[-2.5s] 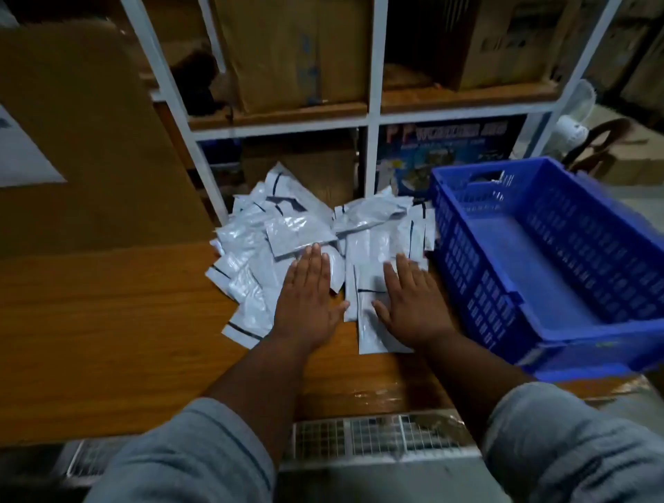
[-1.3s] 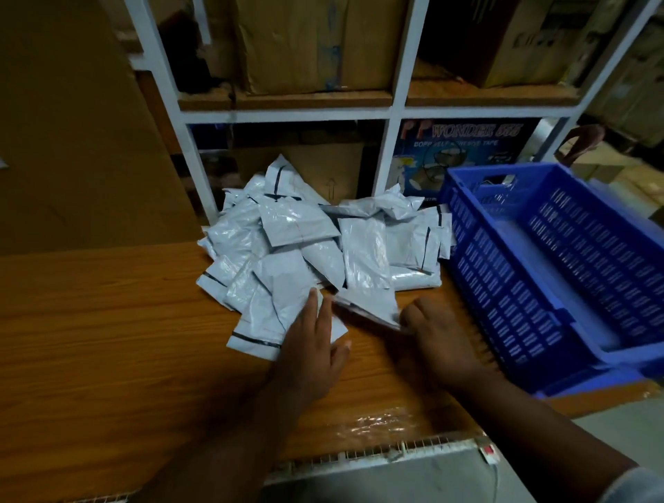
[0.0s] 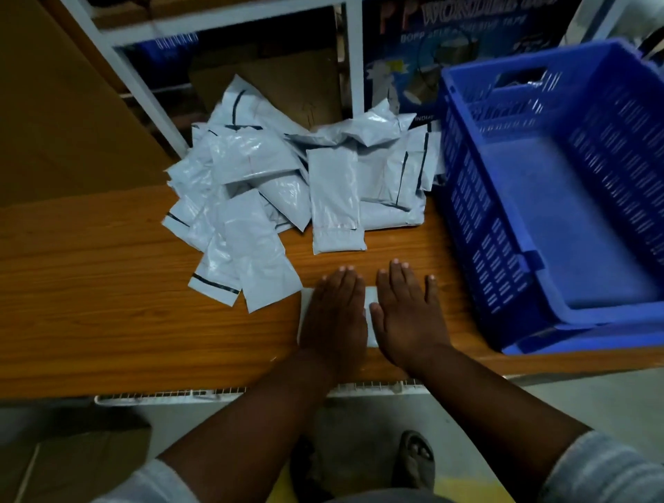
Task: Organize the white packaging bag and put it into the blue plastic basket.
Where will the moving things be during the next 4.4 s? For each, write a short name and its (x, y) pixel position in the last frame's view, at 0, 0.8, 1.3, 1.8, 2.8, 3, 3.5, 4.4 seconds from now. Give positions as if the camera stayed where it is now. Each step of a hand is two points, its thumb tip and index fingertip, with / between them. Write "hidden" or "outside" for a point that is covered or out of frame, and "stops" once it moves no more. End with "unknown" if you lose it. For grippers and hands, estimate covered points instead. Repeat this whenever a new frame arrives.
white packaging bag: (365, 316) (350, 318) (346, 313) (349, 314) (357, 313) (356, 309) (350, 312) (351, 306)
left hand: (362, 310)/(358, 278) (346, 320)/(342, 283) (334, 323)/(326, 281) (324, 345)/(320, 301) (348, 338)/(343, 300) (362, 341)/(358, 290) (316, 334)/(306, 292) (313, 315)/(313, 292)
right hand: (374, 303)/(385, 271) (356, 314)/(364, 280) (357, 305)/(362, 269) (320, 347)/(327, 301) (368, 331)/(371, 285) (347, 337)/(338, 284) (383, 315)/(397, 275) (337, 318)/(364, 286)

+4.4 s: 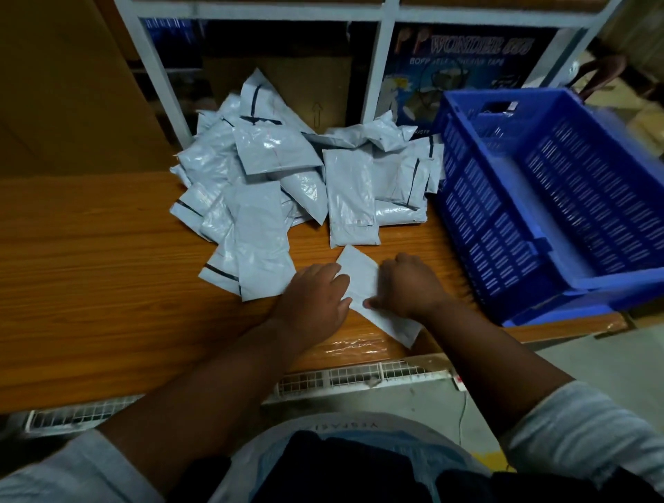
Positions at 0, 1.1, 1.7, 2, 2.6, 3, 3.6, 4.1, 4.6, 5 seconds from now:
white packaging bag: (373, 294) (561, 174) (527, 177) (531, 176) (538, 168) stops
white packaging bag: (261, 240) (261, 240) (261, 240) (261, 240) (261, 240) (266, 243) (300, 238) (338, 281) (394, 275) (378, 296)
left hand: (346, 301)/(343, 280) (549, 167)/(530, 172) (525, 169)/(514, 178) (518, 164)/(505, 166) (373, 177)/(366, 186) (265, 235)/(238, 240) (287, 237)/(285, 230) (327, 295)/(332, 283) (355, 269)/(350, 271) (333, 278)/(318, 271)
right hand: (365, 304)/(385, 275) (591, 142)/(594, 149) (550, 145)/(542, 135) (544, 149)/(542, 143) (425, 145)/(431, 145) (318, 256)/(326, 251) (331, 246)/(343, 231) (421, 299)/(415, 294) (441, 254)/(425, 260) (436, 274)/(442, 270)

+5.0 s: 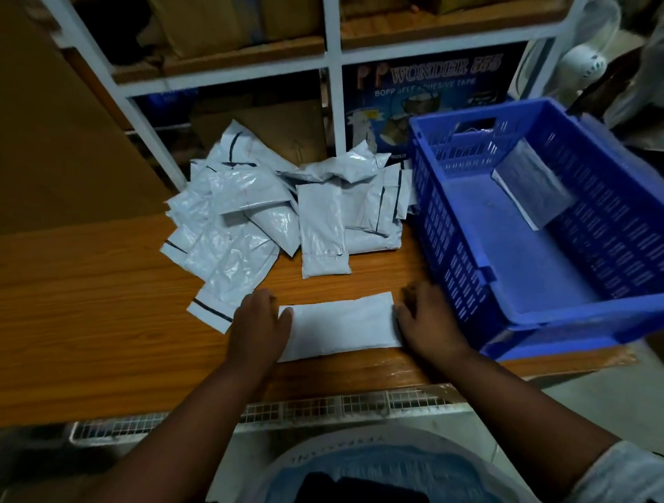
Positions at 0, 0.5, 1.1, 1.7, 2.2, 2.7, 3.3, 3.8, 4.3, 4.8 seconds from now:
left hand: (291, 309)/(278, 302) (361, 322)/(357, 296) (337, 305)/(339, 285) (336, 332)/(336, 299) (316, 337)/(315, 303) (299, 362)/(301, 323) (333, 345)/(329, 307) (348, 348)/(346, 308) (335, 322)/(332, 295) (291, 338)/(281, 304)
right hand: (397, 304)/(405, 299) (364, 322)/(365, 295) (345, 316)/(343, 295) (339, 322)/(343, 291) (322, 332)/(326, 301) (310, 353)/(313, 317) (338, 347)/(336, 314) (361, 332)/(354, 307) (345, 324)/(347, 306) (371, 328)/(377, 294)

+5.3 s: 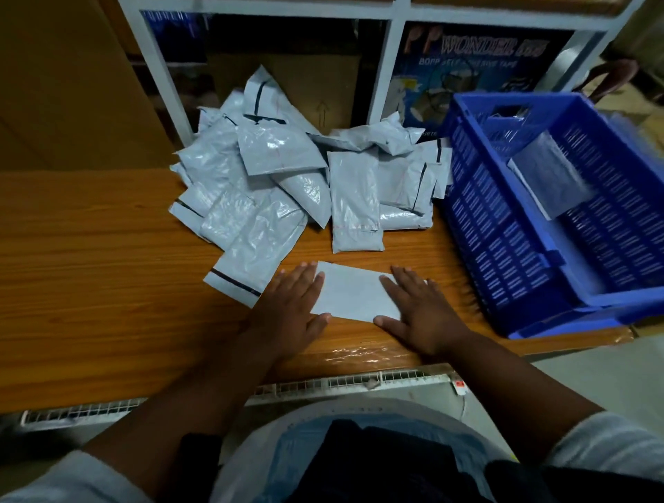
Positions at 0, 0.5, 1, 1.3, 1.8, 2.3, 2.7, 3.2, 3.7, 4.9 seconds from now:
white packaging bag: (549, 174) (549, 174) (549, 174) (549, 174) (549, 174) (549, 174) (549, 174) (549, 174) (527, 192) hidden
white packaging bag: (355, 292) (375, 303) (460, 227) (574, 192) (570, 171) (558, 184) (553, 162) (568, 175) (539, 184) (541, 181)
left hand: (329, 314)/(319, 274) (320, 308)/(310, 274) (390, 257)/(385, 238) (516, 207)/(493, 205) (548, 189)/(508, 187) (538, 191)/(508, 187) (542, 189)/(512, 185) (516, 166)/(494, 152) (533, 172)/(511, 157) (547, 188)/(525, 182)
right hand: (378, 315)/(386, 274) (362, 291)/(379, 285) (458, 207)/(471, 214) (579, 164)/(596, 168) (576, 150)/(576, 146) (543, 150)/(535, 147) (540, 183)/(528, 172) (543, 141)/(536, 136) (519, 200)/(525, 188) (522, 207)/(517, 195)

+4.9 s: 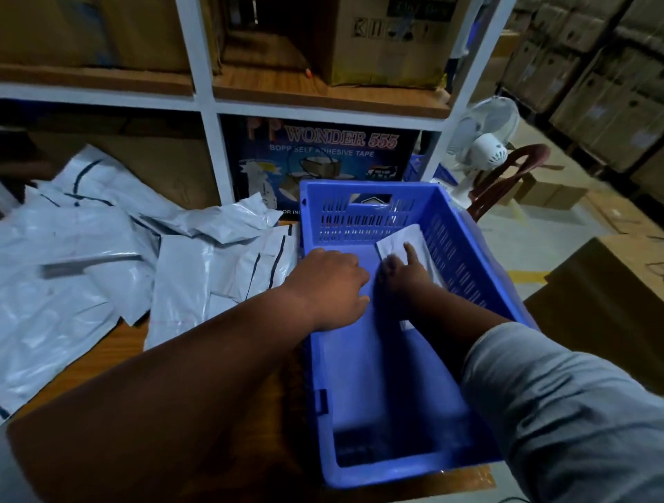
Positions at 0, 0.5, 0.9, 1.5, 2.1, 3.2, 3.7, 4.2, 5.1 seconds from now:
white packaging bag: (411, 270) (425, 273) (419, 270) stops
white packaging bag: (179, 290) (179, 290) (179, 290) (180, 294) (133, 342) (153, 440) (169, 439) (166, 431) (161, 427)
left hand: (368, 292)/(357, 281) (366, 279)/(355, 269) (272, 243)/(265, 246) (119, 335)/(115, 345) (113, 346)/(116, 322) (129, 461)/(136, 416) (191, 436)/(204, 389) (172, 446)/(185, 398) (139, 461)/(152, 401)
right hand: (394, 297)/(395, 282) (389, 264)/(388, 253) (288, 249)/(281, 238) (181, 296)/(212, 299) (142, 345)/(155, 317) (189, 410)/(207, 374) (205, 413)/(225, 375) (184, 434)/(199, 385) (153, 433)/(182, 389)

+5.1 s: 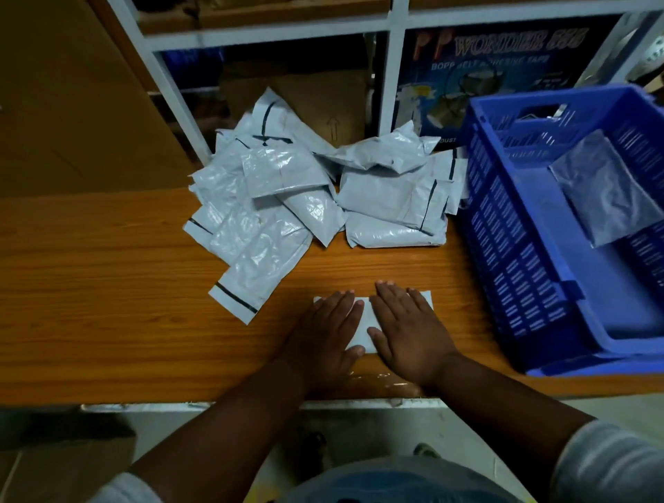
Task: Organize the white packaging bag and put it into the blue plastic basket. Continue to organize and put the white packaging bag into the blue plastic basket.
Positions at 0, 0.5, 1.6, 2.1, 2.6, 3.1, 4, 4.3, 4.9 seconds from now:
white packaging bag: (373, 323) (378, 309) (378, 308) (376, 305) (372, 308) (374, 308) (382, 325) (416, 272) outside
left hand: (360, 347)/(358, 304) (353, 346)/(336, 300) (385, 343)/(382, 297) (383, 328)/(373, 292) (341, 341)/(324, 294) (324, 334)/(312, 297) (340, 321)/(327, 281) (355, 277)/(348, 250) (571, 181)/(554, 188)
right hand: (372, 326)/(377, 297) (355, 339)/(354, 296) (398, 302)/(391, 276) (397, 333)/(384, 287) (409, 325)/(418, 275) (410, 332)/(418, 283) (362, 324)/(378, 304) (416, 248)/(425, 256) (659, 149)/outside

